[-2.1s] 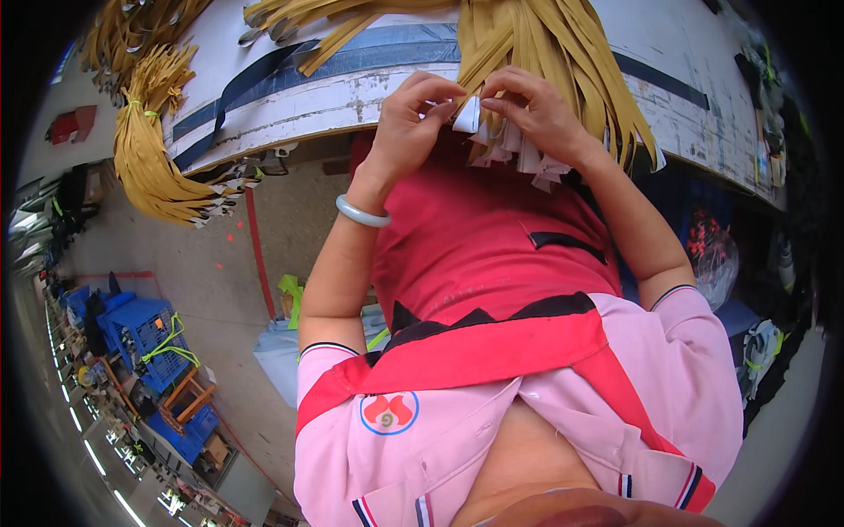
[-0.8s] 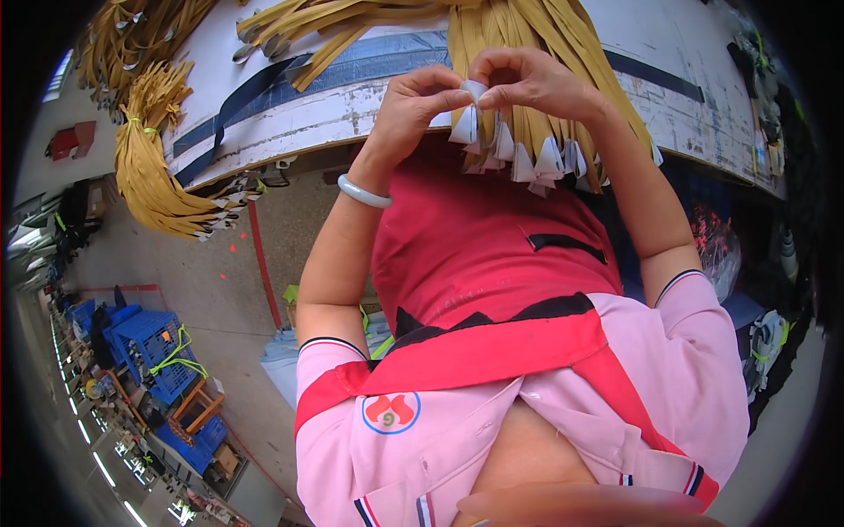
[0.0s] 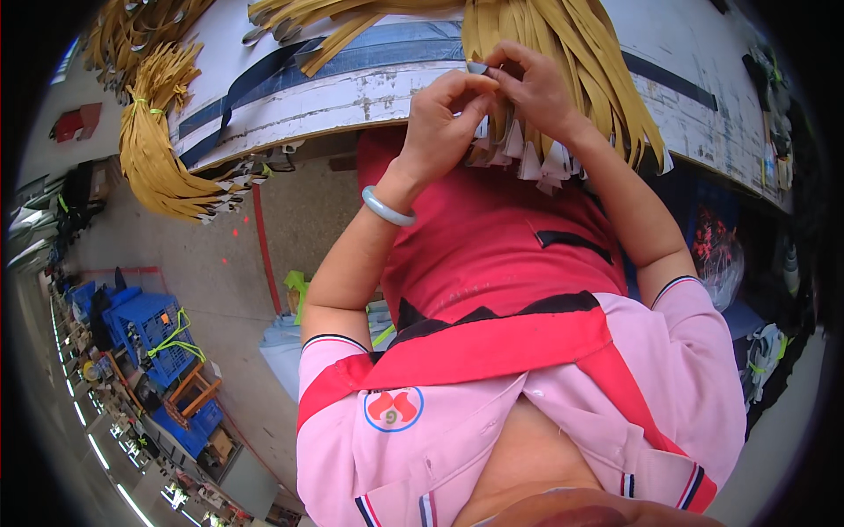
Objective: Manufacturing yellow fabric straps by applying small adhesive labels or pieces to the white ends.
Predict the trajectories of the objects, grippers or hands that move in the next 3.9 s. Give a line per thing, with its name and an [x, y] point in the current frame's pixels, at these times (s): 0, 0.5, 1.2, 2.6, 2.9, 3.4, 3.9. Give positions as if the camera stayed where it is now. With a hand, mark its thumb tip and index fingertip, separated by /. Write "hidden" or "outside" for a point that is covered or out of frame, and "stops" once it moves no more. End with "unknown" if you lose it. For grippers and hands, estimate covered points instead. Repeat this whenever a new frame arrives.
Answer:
yellow fabric strap with white end: [479, 69] [467, 56] [468, 50] outside outside hidden hidden
left hand: [479, 92]/[477, 76] [447, 76]/[448, 72] [414, 81]/[415, 94] outside outside [481, 127]/[489, 114] [468, 139]/[469, 133]
right hand: [486, 73]/[492, 67] [490, 63]/[487, 52] [587, 0]/[583, 3] [506, 98]/[505, 90] [504, 99]/[504, 92] [504, 134]/[501, 124] [491, 131]/[489, 122]

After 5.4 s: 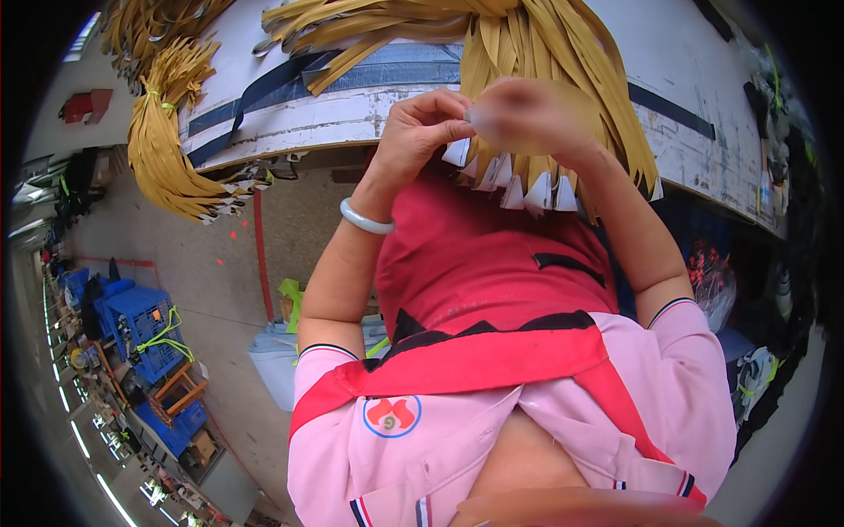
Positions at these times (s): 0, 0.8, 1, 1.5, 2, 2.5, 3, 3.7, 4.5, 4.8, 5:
yellow fabric strap with white end: [472, 119] [485, 94] [477, 115] [481, 120] hidden hidden hidden hidden hidden hidden hidden
yellow fabric strap with white end: hidden hidden hidden hidden [462, 131] [454, 134] [458, 142] [468, 118] [459, 101] [464, 93] [461, 113]
left hand: [473, 133]/[473, 120] [468, 110]/[464, 105] [467, 121]/[468, 112] [466, 130]/[459, 133] [410, 121]/[412, 119] [441, 143]/[440, 143] [447, 136]/[449, 133] [463, 129]/[460, 119] [463, 107]/[455, 100] [460, 113]/[452, 100] [450, 114]/[447, 94]
right hand: [488, 114]/[484, 116] [487, 96]/[494, 90] [487, 110]/[481, 107] [490, 107]/[495, 117] [507, 127]/[508, 127] [457, 142]/[452, 133] [463, 140]/[469, 127] [471, 119]/[476, 111] [462, 107]/[479, 101] [469, 89]/[478, 84] [468, 106]/[467, 103]

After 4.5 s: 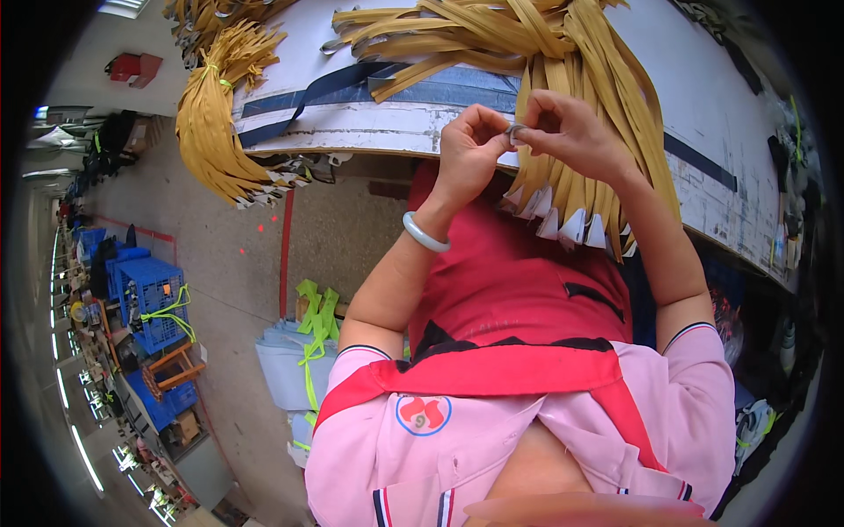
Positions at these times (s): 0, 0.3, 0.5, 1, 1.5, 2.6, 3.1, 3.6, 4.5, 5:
yellow fabric strap with white end: hidden hidden hidden hidden hidden [511, 192] [517, 176] [520, 157] [523, 160] [494, 148]
left hand: [518, 137]/[511, 129] [514, 142]/[509, 128] [505, 141]/[505, 122] [490, 135]/[481, 137] [513, 203]/[510, 198] [507, 198]/[508, 184] [509, 180]/[512, 170] [514, 160]/[511, 155] [509, 171]/[509, 168] [477, 151]/[476, 153]
right hand: [518, 136]/[534, 133] [524, 120]/[533, 118] [522, 137]/[521, 134] [533, 136]/[537, 144] [539, 183]/[540, 177] [524, 191]/[528, 186] [529, 179]/[526, 173] [529, 169]/[534, 165] [530, 152]/[532, 156] [542, 163]/[537, 167]

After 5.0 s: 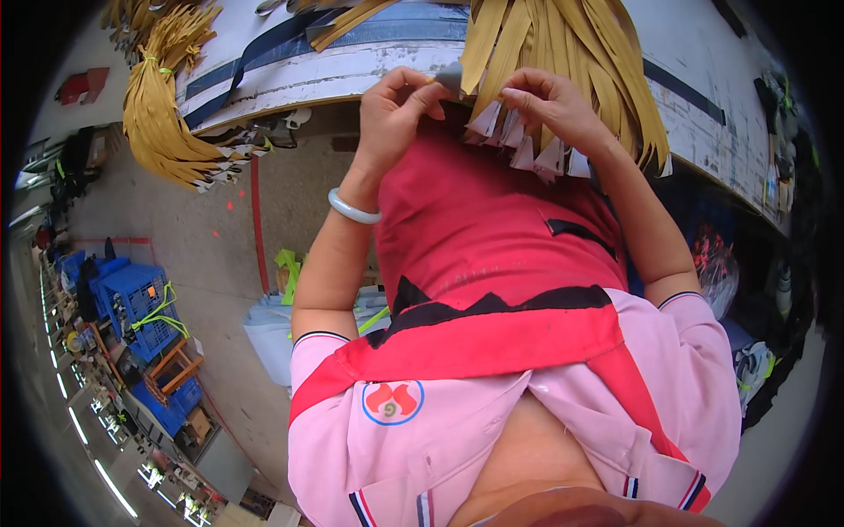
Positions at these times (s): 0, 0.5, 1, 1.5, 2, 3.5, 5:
yellow fabric strap with white end: hidden hidden [478, 123] [476, 76] [483, 74] [492, 91] [501, 97]
left hand: [431, 83]/[430, 86] [438, 112]/[443, 107] [459, 135]/[462, 129] [472, 98]/[467, 77] [475, 87]/[473, 73] [474, 101]/[477, 86] [485, 103]/[481, 104]
right hand: [507, 89]/[502, 95] [501, 109]/[499, 102] [491, 128]/[493, 119] [485, 74]/[487, 73] [488, 67]/[489, 69] [497, 89]/[497, 82] [507, 80]/[510, 94]

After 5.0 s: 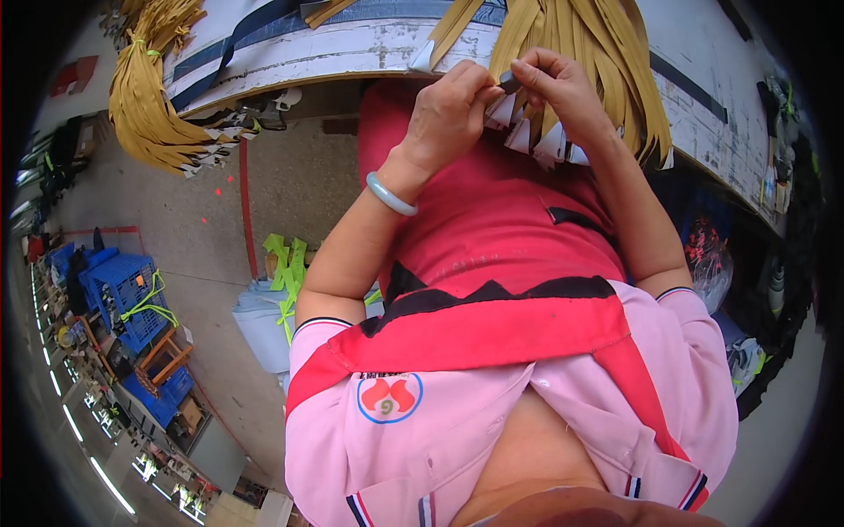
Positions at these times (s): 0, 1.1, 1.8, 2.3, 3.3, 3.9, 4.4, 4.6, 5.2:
yellow fabric strap with white end: [508, 80] outside outside hidden hidden hidden hidden hidden hidden
yellow fabric strap with white end: [450, 28] [450, 28] [431, 22] [434, 28] [458, 36] [475, 17] [460, 14] [464, 25] outside
left hand: [491, 86]/[487, 87] [418, 71]/[425, 61] [467, 84]/[457, 72] [471, 83]/[457, 75] [460, 55]/[458, 47] [464, 35]/[466, 26] [456, 31]/[450, 23] [455, 43]/[458, 34] [383, 12]/[383, 18]
right hand: [515, 64]/[517, 78] [542, 11]/[553, 16] outside [459, 31]/[457, 27] [467, 44]/[466, 33] [481, 30]/[483, 33] [464, 19]/[474, 17] [469, 27]/[468, 32] [505, 19]/[508, 33]

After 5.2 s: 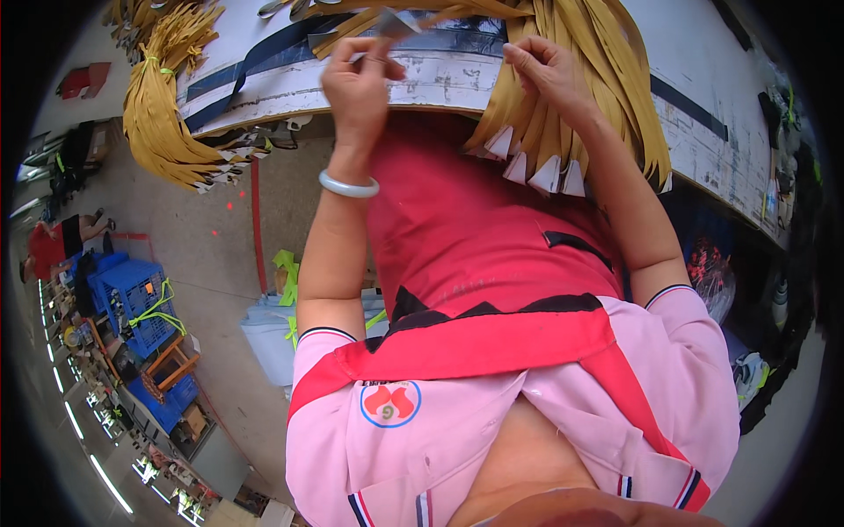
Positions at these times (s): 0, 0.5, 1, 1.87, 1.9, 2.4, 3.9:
yellow fabric strap with white end: hidden [495, 127] [498, 129] [501, 133] [502, 132] [506, 111] [491, 108]
left hand: [387, 45]/[387, 51] [473, 143]/[474, 132] [494, 135]/[494, 137] [489, 131]/[495, 124] [490, 130]/[496, 119] [497, 126]/[498, 114] [472, 114]/[464, 114]
right hand: [504, 49]/[508, 63] [509, 102]/[512, 99] [517, 115]/[517, 113] [512, 144]/[511, 138] [514, 143]/[513, 137] [514, 115]/[510, 113] [505, 106]/[508, 111]

